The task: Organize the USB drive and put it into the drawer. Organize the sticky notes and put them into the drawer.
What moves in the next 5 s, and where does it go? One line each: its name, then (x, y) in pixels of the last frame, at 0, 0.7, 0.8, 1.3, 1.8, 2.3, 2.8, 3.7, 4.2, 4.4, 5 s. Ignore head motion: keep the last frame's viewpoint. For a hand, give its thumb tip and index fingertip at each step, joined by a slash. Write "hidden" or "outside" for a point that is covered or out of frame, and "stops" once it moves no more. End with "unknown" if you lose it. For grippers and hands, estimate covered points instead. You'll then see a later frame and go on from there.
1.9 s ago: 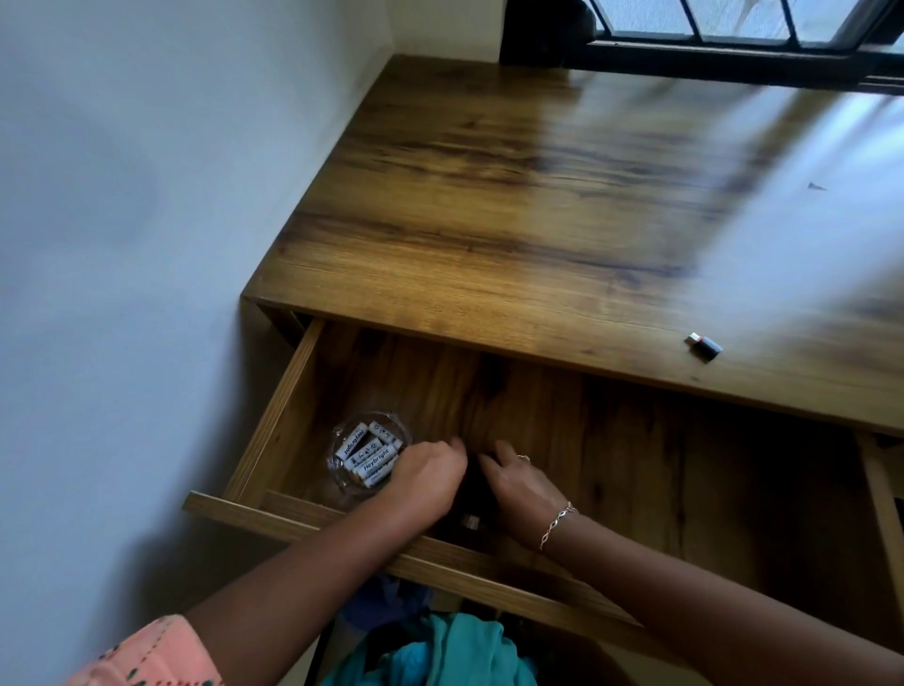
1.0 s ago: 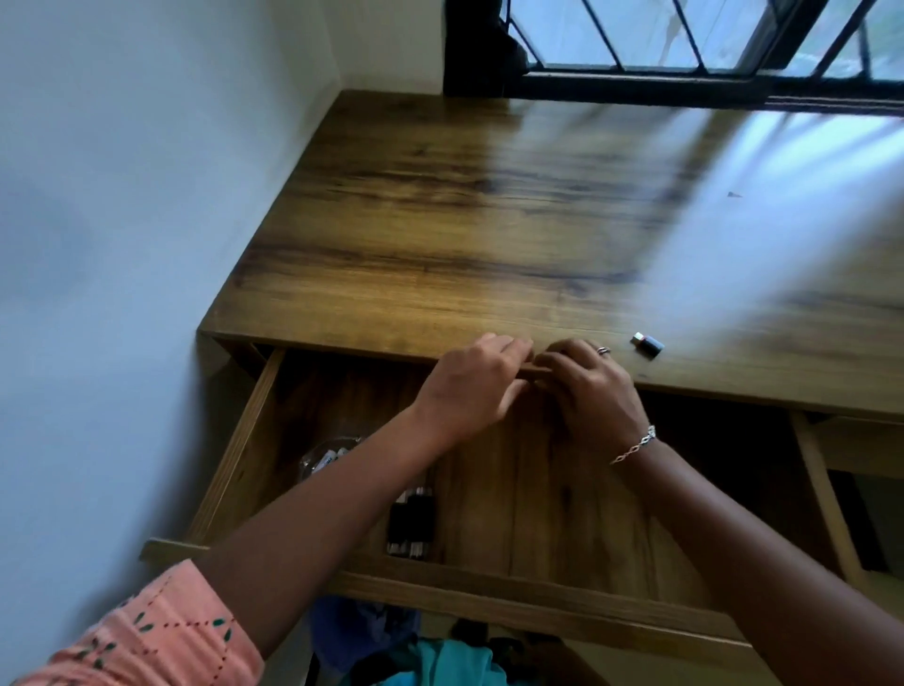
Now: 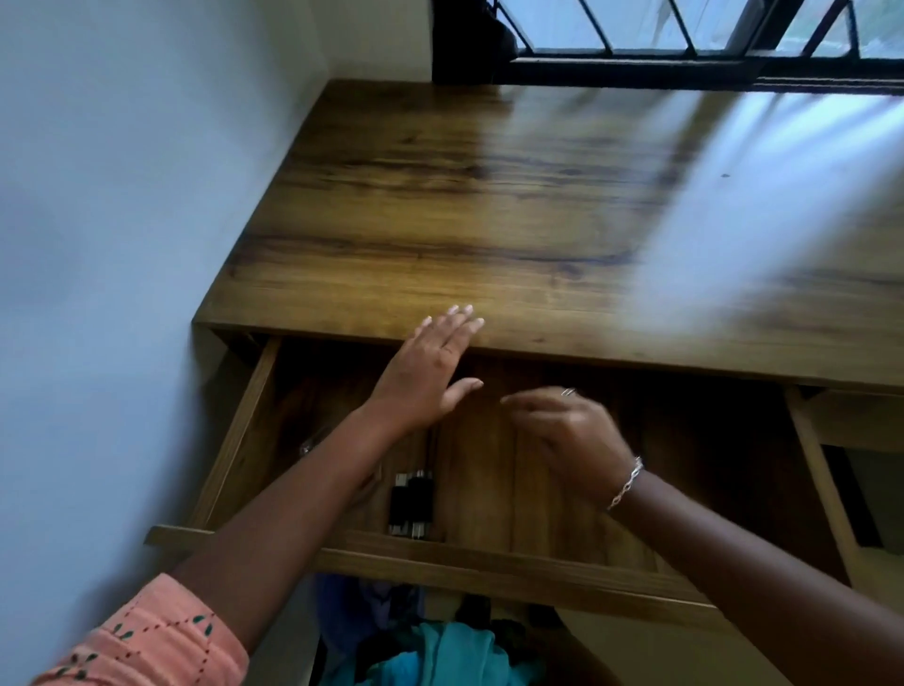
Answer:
wooden desk drawer: (523, 481) (523, 481) (523, 481) (525, 479) (527, 413) (512, 376) (503, 381) stops
left hand: (483, 376)/(480, 310) (476, 443)/(471, 385) (501, 496)/(492, 411) (494, 574)/(496, 420) (496, 419)/(494, 310) (479, 352)/(494, 318) (511, 353)/(512, 302) outside outside outside outside
right hand: (530, 429)/(511, 421) (473, 505)/(454, 494) (483, 496)/(465, 468) (495, 573)/(484, 437) (501, 419)/(520, 311) (526, 357)/(529, 325) (563, 376)/(567, 330) outside outside outside outside

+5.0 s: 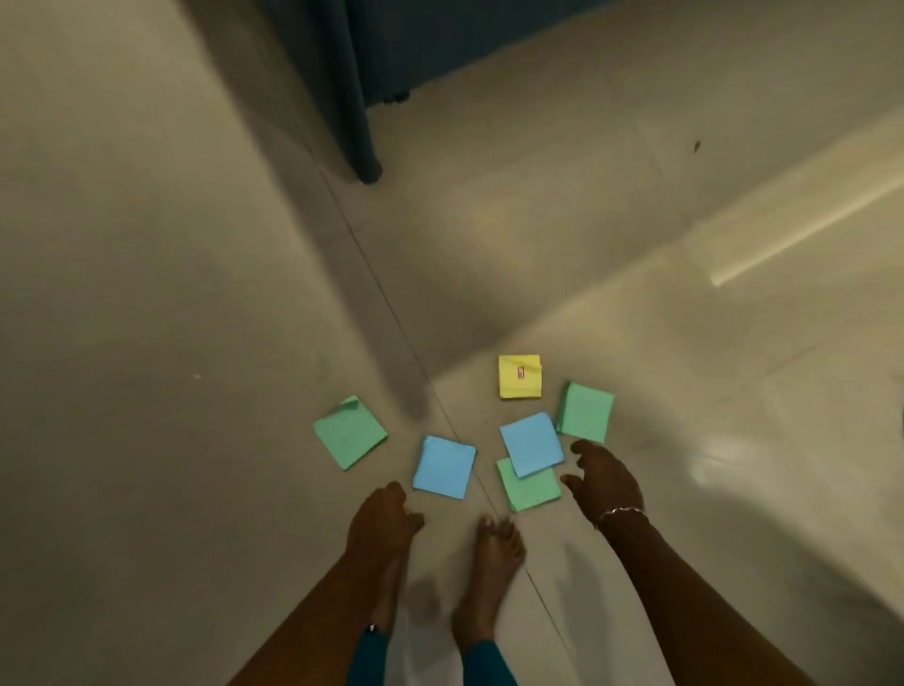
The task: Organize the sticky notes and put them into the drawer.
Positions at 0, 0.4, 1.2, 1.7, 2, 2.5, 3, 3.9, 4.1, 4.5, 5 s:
blue sticky note pad: (444, 467) (444, 467) (453, 462) (417, 512) hidden hidden hidden hidden hidden hidden hidden
blue sticky note pad: (533, 444) (533, 444) (542, 444) (604, 491) hidden hidden hidden hidden hidden hidden hidden
left hand: (425, 511)/(405, 499) (434, 473)/(409, 459) (444, 462)/(432, 446) (350, 494)/(358, 453) unknown
right hand: (561, 474)/(572, 443) (536, 453)/(560, 436) (550, 440)/(564, 429) (614, 493)/(637, 473) unknown

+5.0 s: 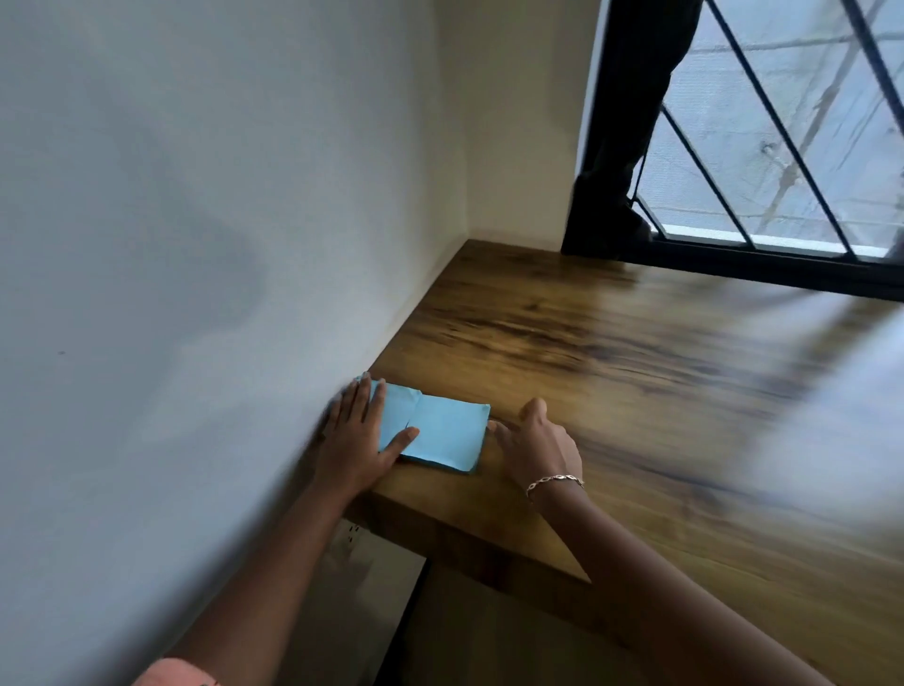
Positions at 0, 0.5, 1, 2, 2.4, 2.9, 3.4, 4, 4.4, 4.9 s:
left hand: (416, 428)/(381, 376) outside/(778, 648) unknown
right hand: (494, 422)/(522, 420) outside unknown

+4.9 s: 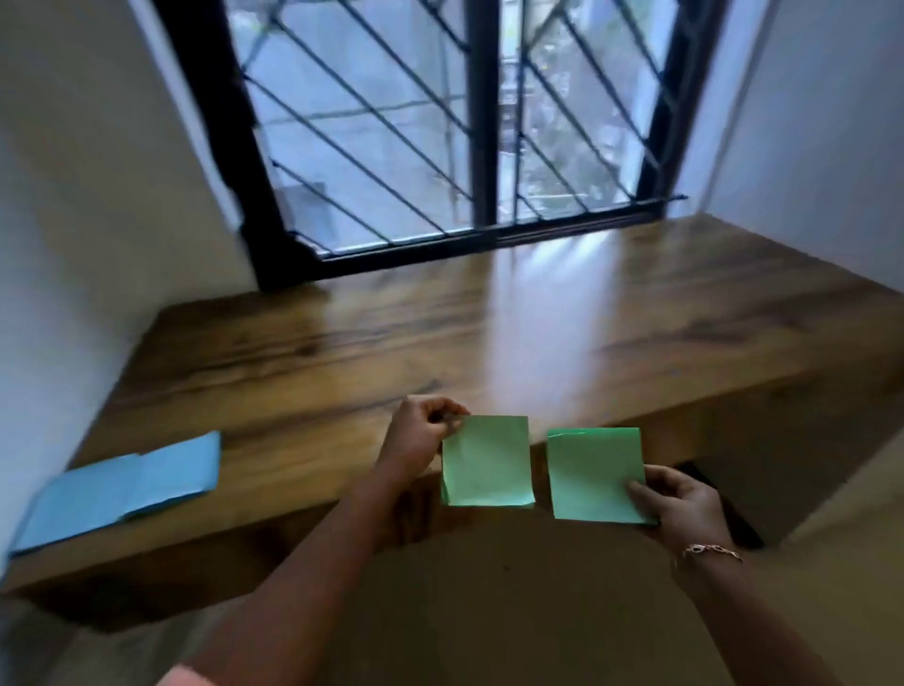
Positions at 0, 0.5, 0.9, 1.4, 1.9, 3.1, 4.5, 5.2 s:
light green sticky note pad: (487, 461) (266, 438) (240, 440) (234, 442) (247, 443) stops
green sticky note pad: (597, 475) (357, 422) (325, 422) (320, 424) (329, 424) (321, 422) stops
left hand: (439, 424)/(452, 418) (242, 410)/(248, 403) (296, 441)/(284, 414) (294, 438)/(276, 414) (304, 441)/(277, 413) (572, 517)/(553, 457) outside outside
right hand: (605, 482)/(605, 472) (375, 425)/(379, 417) (341, 416)/(354, 404) (338, 417)/(352, 403) (348, 417)/(365, 402) (565, 514)/(587, 463) outside outside

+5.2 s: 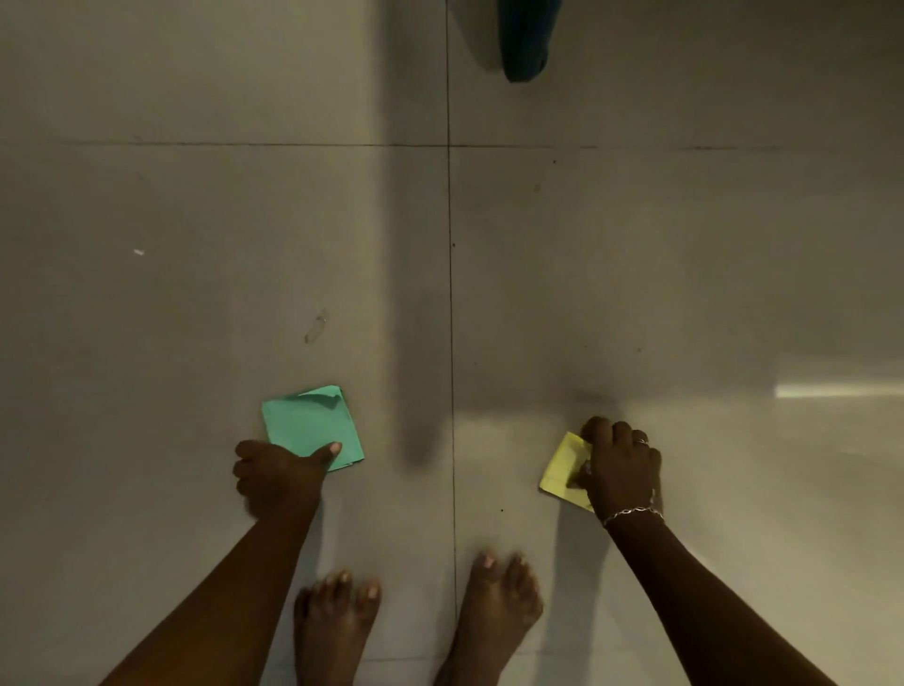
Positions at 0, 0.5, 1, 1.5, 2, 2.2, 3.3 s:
green sticky note pad: (312, 427) (287, 469) hidden hidden hidden hidden hidden
yellow sticky note pad: (571, 471) (590, 513) hidden hidden hidden hidden hidden
left hand: (335, 452)/(259, 456) (229, 509)/(238, 477) unknown
right hand: (574, 479)/(591, 434) (621, 518)/(618, 491) unknown

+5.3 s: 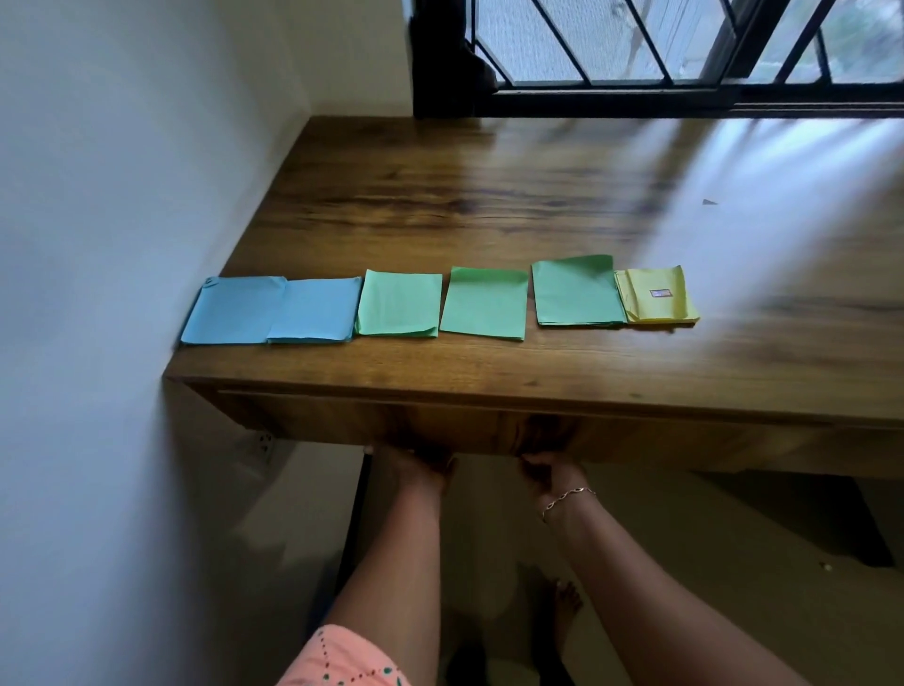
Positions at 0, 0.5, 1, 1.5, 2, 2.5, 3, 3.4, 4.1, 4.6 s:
wooden desk drawer: (501, 429) (524, 471) (531, 514) (514, 488) stops
green sticky note pad: (578, 291) (578, 291) (578, 291) (578, 291) (578, 291) (578, 291) (578, 291) (572, 302) (585, 305) (626, 550)
yellow sticky note pad: (657, 297) (657, 297) (657, 297) (657, 297) (657, 297) (657, 297) (657, 297) (650, 303) (658, 299) (745, 542)
right hand: (523, 466)/(530, 452) (522, 564)/(516, 547) outside/(544, 682) outside (508, 538)/(496, 511) (556, 391)/(551, 373) (654, 294)/(661, 266) (638, 314)/(631, 262) (651, 296)/(641, 264) (725, 503)/(699, 495)

